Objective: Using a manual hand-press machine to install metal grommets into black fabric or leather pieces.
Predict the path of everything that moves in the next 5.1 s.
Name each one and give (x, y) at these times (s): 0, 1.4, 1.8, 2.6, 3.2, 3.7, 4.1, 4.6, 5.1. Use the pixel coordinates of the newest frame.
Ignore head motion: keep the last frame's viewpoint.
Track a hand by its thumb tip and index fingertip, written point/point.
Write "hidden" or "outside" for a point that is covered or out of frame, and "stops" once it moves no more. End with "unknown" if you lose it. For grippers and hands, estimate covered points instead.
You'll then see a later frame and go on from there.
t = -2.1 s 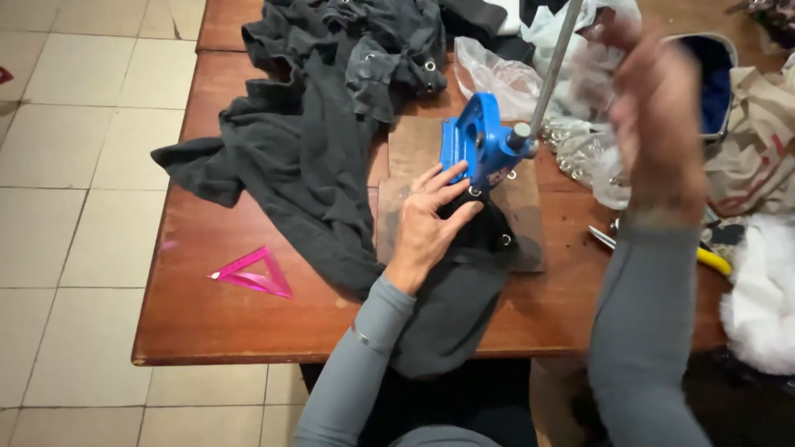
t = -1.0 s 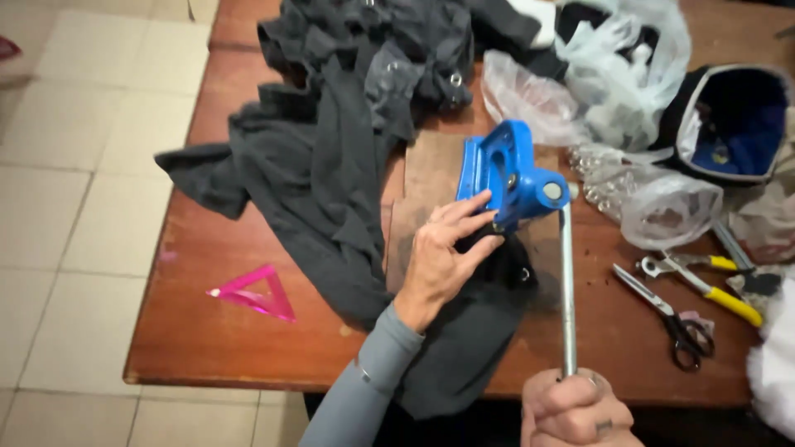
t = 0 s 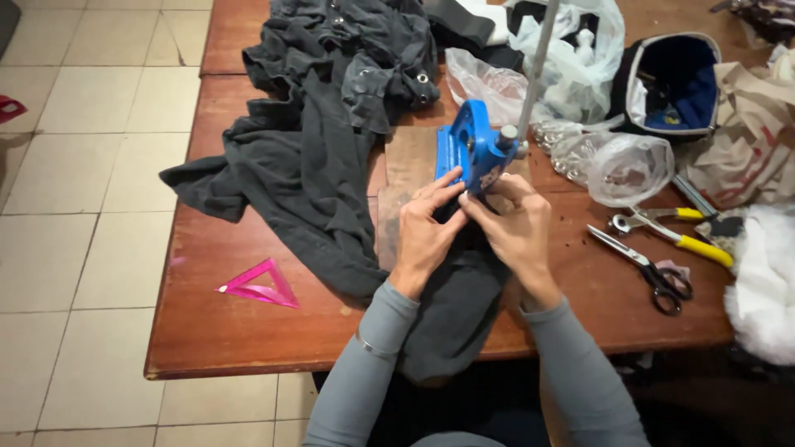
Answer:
black fabric garment with grommets: (453, 298) (459, 319) (478, 307) (470, 294) (465, 284) (464, 284) (464, 292) stops
silver metal grommet: hidden hidden hidden hidden hidden hidden (490, 182) (472, 189) (472, 189)
left hand: (469, 208)/(464, 183) (474, 263)/(478, 256) (458, 257)/(458, 245) (426, 224)/(417, 224) (413, 228)/(407, 224) (415, 231)/(407, 225) (420, 234)/(414, 212) (441, 226)/(441, 211) (457, 230)/(446, 219)
right hand: (468, 198)/(479, 186) (495, 269)/(481, 251) (573, 260)/(572, 263) (566, 207)/(570, 201) (611, 165)/(620, 160) (634, 160)/(641, 160) (500, 187)/(500, 178) (506, 199)/(502, 189) (487, 236)/(485, 226)

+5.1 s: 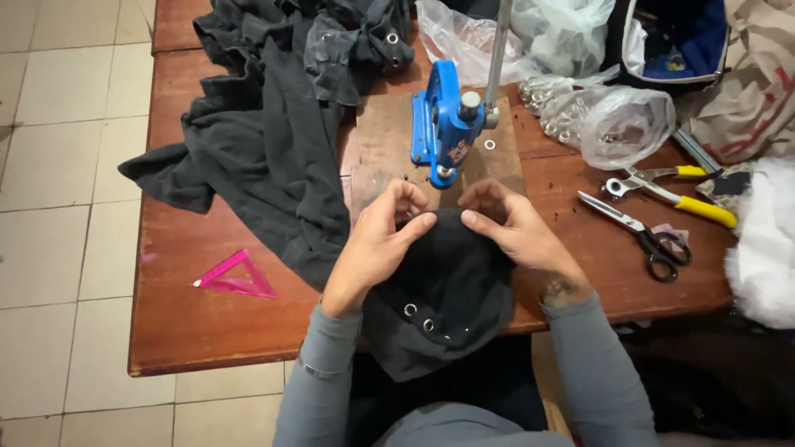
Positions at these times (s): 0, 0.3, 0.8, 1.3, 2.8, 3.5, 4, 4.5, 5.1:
black fabric garment with grommets: (441, 283) (443, 282) (439, 262) (445, 259) (445, 257) (446, 260) stops
small metal ring washer: (489, 144) (489, 144) (489, 144) (489, 144) (489, 144) (465, 158) (443, 171) stops
left hand: (430, 215)/(419, 204) (435, 218)/(424, 204) (430, 174)/(407, 160) (435, 160)/(413, 149) (450, 185)/(439, 158) (450, 186)/(438, 162) (446, 187)/(437, 161) stops
right hand: (465, 219)/(464, 208) (469, 211)/(473, 201) (465, 166)/(482, 155) (459, 155)/(479, 146) (514, 129)/(532, 121) (499, 169)/(498, 165) (455, 182)/(453, 169) (452, 178)/(464, 169) (450, 177)/(458, 165)

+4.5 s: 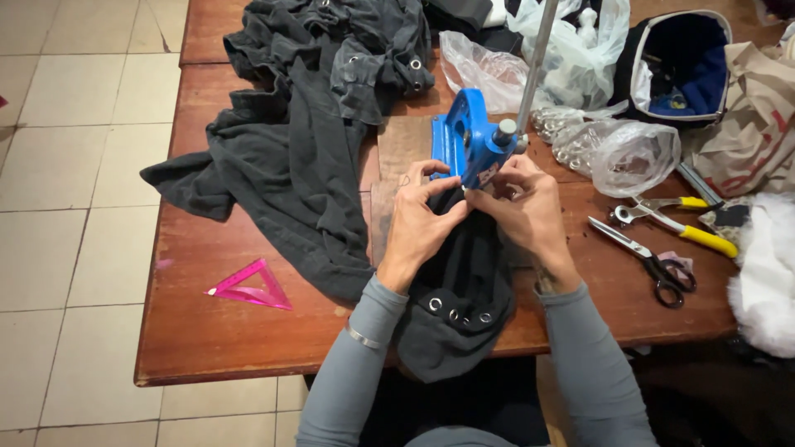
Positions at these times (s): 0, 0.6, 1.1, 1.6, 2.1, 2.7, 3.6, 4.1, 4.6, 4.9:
metal press lever with blue grip: (539, 52) (539, 52) (539, 52) (539, 52) (539, 52) (539, 52) (539, 52) (533, 205) (536, 254) (536, 232)
right hand: (472, 196)/(482, 188) (470, 195)/(477, 184) (468, 200)/(466, 184) (468, 198)/(472, 189) (466, 197)/(474, 192) (470, 198)/(475, 185) outside (568, 345)/(607, 361) (523, 330)/(532, 364) (512, 372)/(536, 381)

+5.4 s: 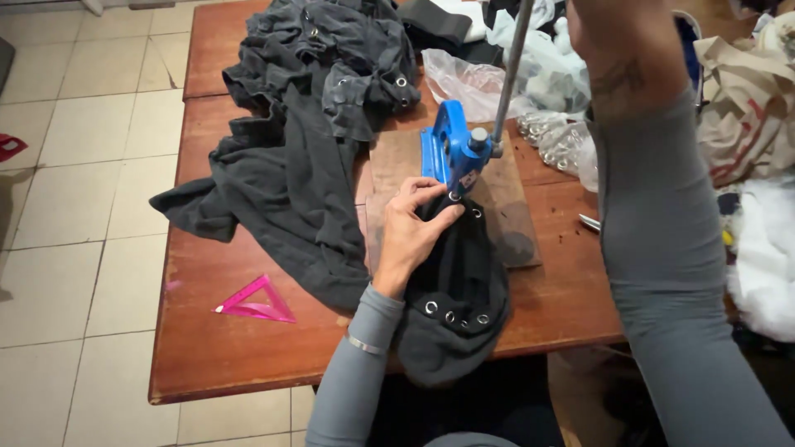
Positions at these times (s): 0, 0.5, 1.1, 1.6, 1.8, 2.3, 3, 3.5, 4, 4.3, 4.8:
black fabric garment with grommets: (457, 286) (456, 289) (453, 292) (443, 295) (446, 338) (453, 302) (446, 289) stops
metal press lever with blue grip: (514, 60) (499, 56) stops
silver metal grommet: hidden hidden hidden hidden hidden (464, 256) (450, 242) stops
clear plastic bag of washers: (466, 84) (466, 84) (466, 84) (466, 84) (466, 84) (466, 84) (472, 84) (491, 62) (477, 70) (470, 77) (459, 75)
left hand: (459, 212)/(448, 188) (457, 212)/(447, 188) (454, 213)/(443, 187) (435, 215)/(438, 214) (469, 307)/(475, 296) (404, 241)/(399, 233) (455, 48)/(462, 43) (503, 3)/outside (512, 55)/(512, 44) (503, 36)/(503, 26) (469, 17)/(464, 10)
right hand: (552, 39)/(562, 37) (469, 203)/(475, 190) (577, 213)/(576, 217) (512, 244)/(532, 219) (472, 305)/(480, 274) (508, 270)/(520, 246) (489, 98)/(486, 83) (475, 72)/(466, 68) (457, 97)/(453, 87) (461, 84)/(452, 71) (470, 60)/(468, 57)

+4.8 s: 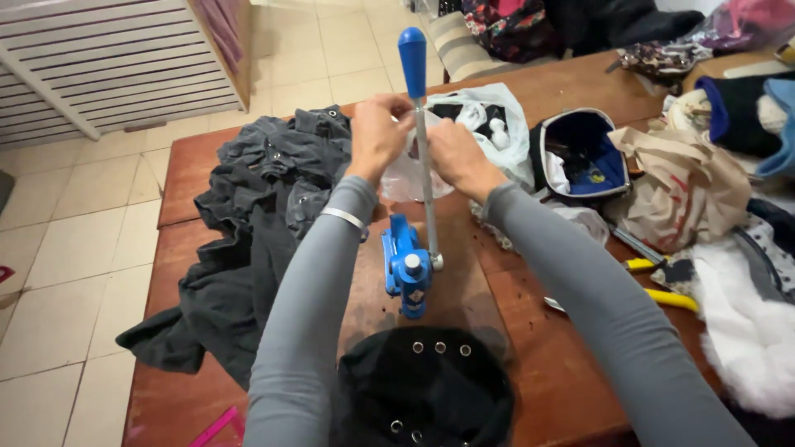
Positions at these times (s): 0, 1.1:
clear plastic bag of washers: (410, 168) (398, 184)
left hand: (412, 115)/(408, 109) (332, 337)/(322, 322)
right hand: (420, 152)/(418, 149) (484, 269)/(483, 252)

